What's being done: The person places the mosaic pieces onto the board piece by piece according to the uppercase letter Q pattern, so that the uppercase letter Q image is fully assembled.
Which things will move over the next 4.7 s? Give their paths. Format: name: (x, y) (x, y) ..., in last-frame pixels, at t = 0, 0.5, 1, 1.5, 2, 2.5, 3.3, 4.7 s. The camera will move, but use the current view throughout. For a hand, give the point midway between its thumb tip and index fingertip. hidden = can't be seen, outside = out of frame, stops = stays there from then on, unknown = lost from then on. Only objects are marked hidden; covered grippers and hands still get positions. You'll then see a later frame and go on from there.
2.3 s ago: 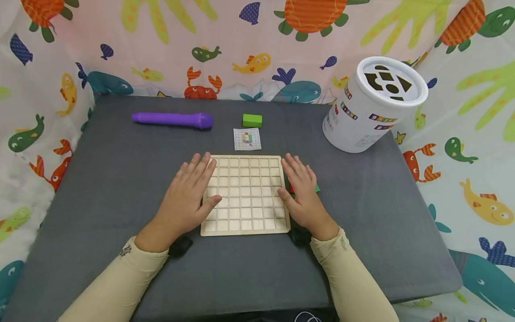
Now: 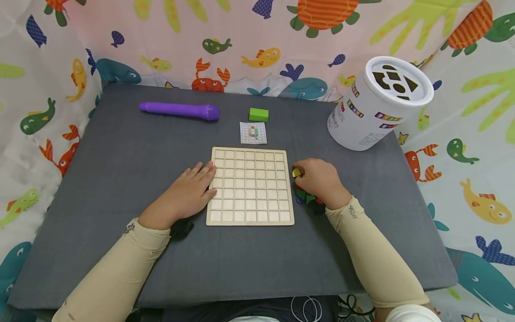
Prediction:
yellow quarter-circle mosaic piece: (296, 173) (291, 168) (245, 164) (239, 164) stops
right hand: (298, 173) (293, 170) (252, 165) (242, 167) (273, 167) (309, 169) (316, 174) (302, 180)

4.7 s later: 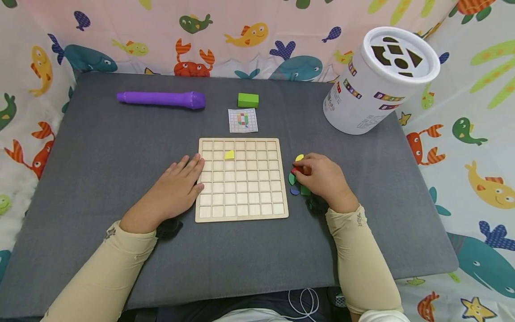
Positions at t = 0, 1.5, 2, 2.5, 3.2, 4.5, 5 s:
red square mosaic piece: (295, 170) (237, 155) stops
yellow quarter-circle mosaic piece: (299, 158) (299, 158) (299, 158) (300, 158) (263, 159) (251, 154) (251, 154)
right hand: (295, 170) (241, 160) (292, 141) (298, 160) (268, 159) (312, 151) (310, 173)

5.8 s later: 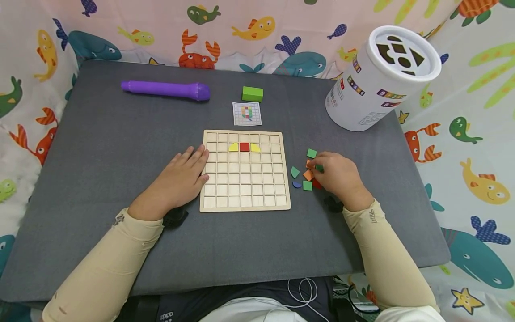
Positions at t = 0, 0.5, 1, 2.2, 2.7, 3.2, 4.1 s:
orange square mosaic piece: (309, 164) (305, 162) (276, 158) (234, 157) stops
orange square mosaic piece: (308, 175) (308, 175) (308, 175) (308, 175) (308, 175) (307, 176) (290, 170)
right hand: (311, 169) (308, 164) (279, 160) (267, 152) (317, 165) (307, 177) (292, 172)

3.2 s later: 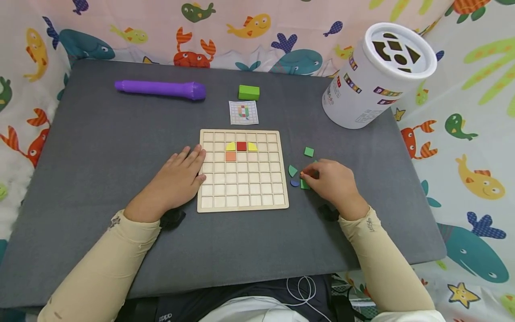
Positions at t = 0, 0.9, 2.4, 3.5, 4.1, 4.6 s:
orange square mosaic piece: (304, 174) (287, 169) (230, 168) stops
green square mosaic piece: (309, 152) (309, 152) (309, 152) (309, 152) (307, 154) (272, 158)
right hand: (304, 176) (289, 171) (267, 164) (315, 160) (306, 157) (275, 159)

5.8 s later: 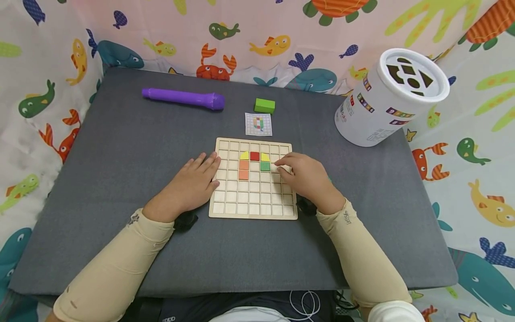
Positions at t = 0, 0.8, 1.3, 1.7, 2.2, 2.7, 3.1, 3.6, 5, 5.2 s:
green square mosaic piece: (315, 198) (315, 198) (315, 198) (309, 190) (274, 183) (264, 177) stops
red square mosaic piece: (325, 195) (325, 195) (325, 195) hidden hidden hidden hidden hidden (315, 191) (302, 191)
right hand: (279, 168) (329, 171) (312, 198) (306, 191) (275, 185) (266, 181) (269, 176) (296, 175) (316, 194) (304, 192)

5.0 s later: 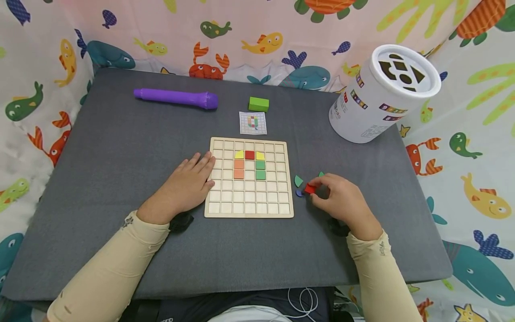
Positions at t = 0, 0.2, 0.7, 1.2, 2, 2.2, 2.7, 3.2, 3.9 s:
red square mosaic piece: (310, 189) (298, 188) (267, 185) (249, 185) stops
right hand: (312, 191) (299, 190) (271, 187) (254, 188) (271, 182) (284, 180) (317, 176) (319, 180) (315, 185)

